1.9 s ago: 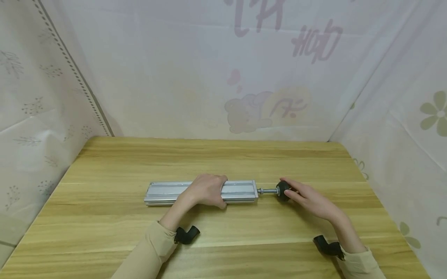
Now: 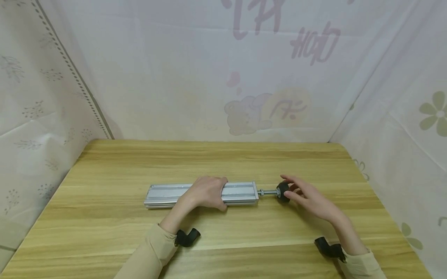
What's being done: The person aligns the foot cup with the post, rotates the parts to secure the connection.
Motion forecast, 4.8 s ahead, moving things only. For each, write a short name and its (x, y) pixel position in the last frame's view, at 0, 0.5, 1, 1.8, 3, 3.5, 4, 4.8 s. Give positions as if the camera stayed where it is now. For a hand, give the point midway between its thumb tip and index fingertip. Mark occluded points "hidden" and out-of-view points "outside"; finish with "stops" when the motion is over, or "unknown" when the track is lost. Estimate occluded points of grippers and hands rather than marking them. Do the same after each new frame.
right hand: (278, 185) (278, 195) (278, 186) (279, 195) (278, 191) (279, 193) (279, 186) (279, 193)

